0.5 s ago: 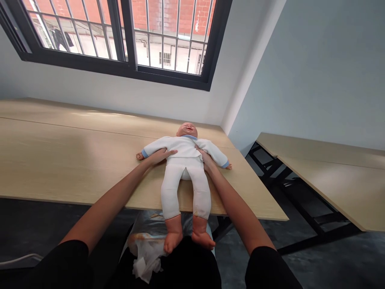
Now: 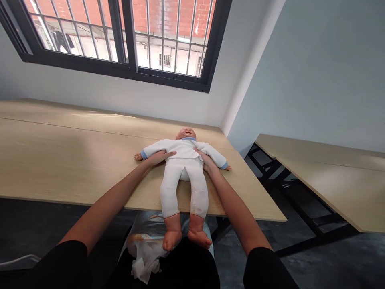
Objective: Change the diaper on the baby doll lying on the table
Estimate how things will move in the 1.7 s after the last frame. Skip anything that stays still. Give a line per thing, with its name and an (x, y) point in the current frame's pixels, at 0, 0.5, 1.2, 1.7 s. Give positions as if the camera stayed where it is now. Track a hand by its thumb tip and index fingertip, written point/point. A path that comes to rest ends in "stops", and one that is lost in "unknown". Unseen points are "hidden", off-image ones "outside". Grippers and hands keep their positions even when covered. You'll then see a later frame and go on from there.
left hand: (177, 153)/(175, 154) (172, 163)/(169, 160) (175, 165)/(163, 166) (164, 175)/(163, 176)

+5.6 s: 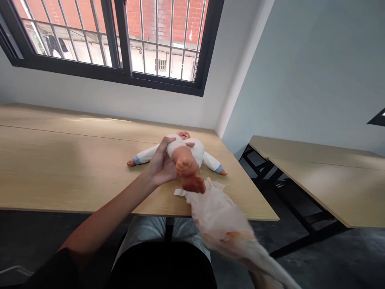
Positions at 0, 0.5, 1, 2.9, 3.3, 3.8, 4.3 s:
baby doll in white outfit: (183, 157) (186, 152) (183, 151) (177, 164) stops
white diaper with orange print: hidden (179, 206) (183, 194) (176, 193) stops
left hand: (177, 139)/(192, 145) (182, 118)/(198, 125) (174, 118)/(193, 124) (168, 187)/(191, 189) (172, 187)/(197, 189) (171, 190)/(188, 189) (150, 190)/(158, 191)

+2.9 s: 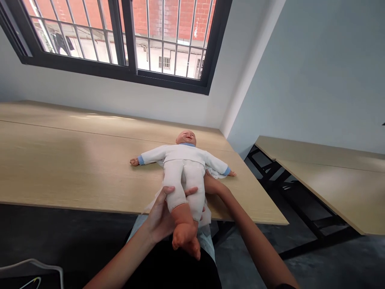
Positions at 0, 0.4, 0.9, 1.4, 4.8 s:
white diaper with orange print: (183, 195) (181, 194) (184, 197) (184, 197) (186, 174)
left hand: (176, 188)/(199, 190) (180, 189)/(205, 191) (179, 191)/(196, 191) (158, 191)/(165, 192) (173, 158)/(169, 161)
right hand: (185, 182)/(188, 169) (187, 184)/(189, 171) (204, 182)/(199, 182) (206, 192)/(205, 187) (194, 150)/(195, 150)

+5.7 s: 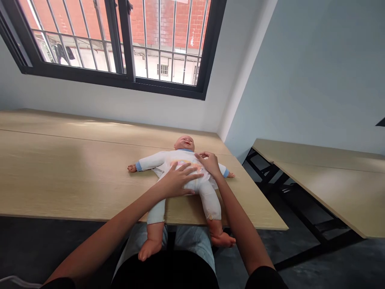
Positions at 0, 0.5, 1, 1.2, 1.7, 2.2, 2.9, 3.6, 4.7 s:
left hand: (194, 195)/(206, 177) (194, 193)/(204, 178) (194, 193)/(205, 176) (201, 191)/(207, 176) (205, 191)/(204, 180) (203, 193)/(208, 179) (202, 196)/(204, 182) (203, 195)/(203, 177) (203, 193)/(205, 172)
right hand: (194, 154)/(197, 158) (201, 169)/(203, 171) (198, 162)/(201, 163) (211, 161)/(213, 162) (213, 186)/(214, 187) (207, 186)/(201, 180) (213, 179)/(213, 182) (209, 165)/(211, 168) (194, 165)/(192, 168)

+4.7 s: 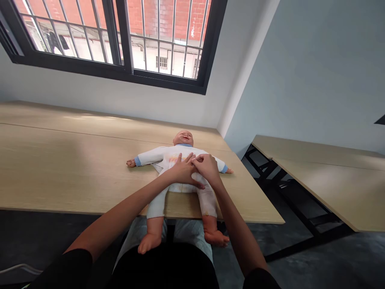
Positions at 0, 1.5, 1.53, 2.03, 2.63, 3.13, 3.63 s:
left hand: (203, 188)/(205, 168) (188, 182)/(191, 170) (186, 179)/(189, 170) (161, 173)/(164, 171) (155, 166)/(153, 166) (158, 159)/(155, 159) (158, 159)/(149, 162)
right hand: (194, 161)/(192, 163) (196, 173)/(187, 166) (196, 173)/(187, 166) (176, 181)/(175, 164) (190, 186)/(180, 172) (154, 163)/(155, 158) (164, 159)/(162, 155)

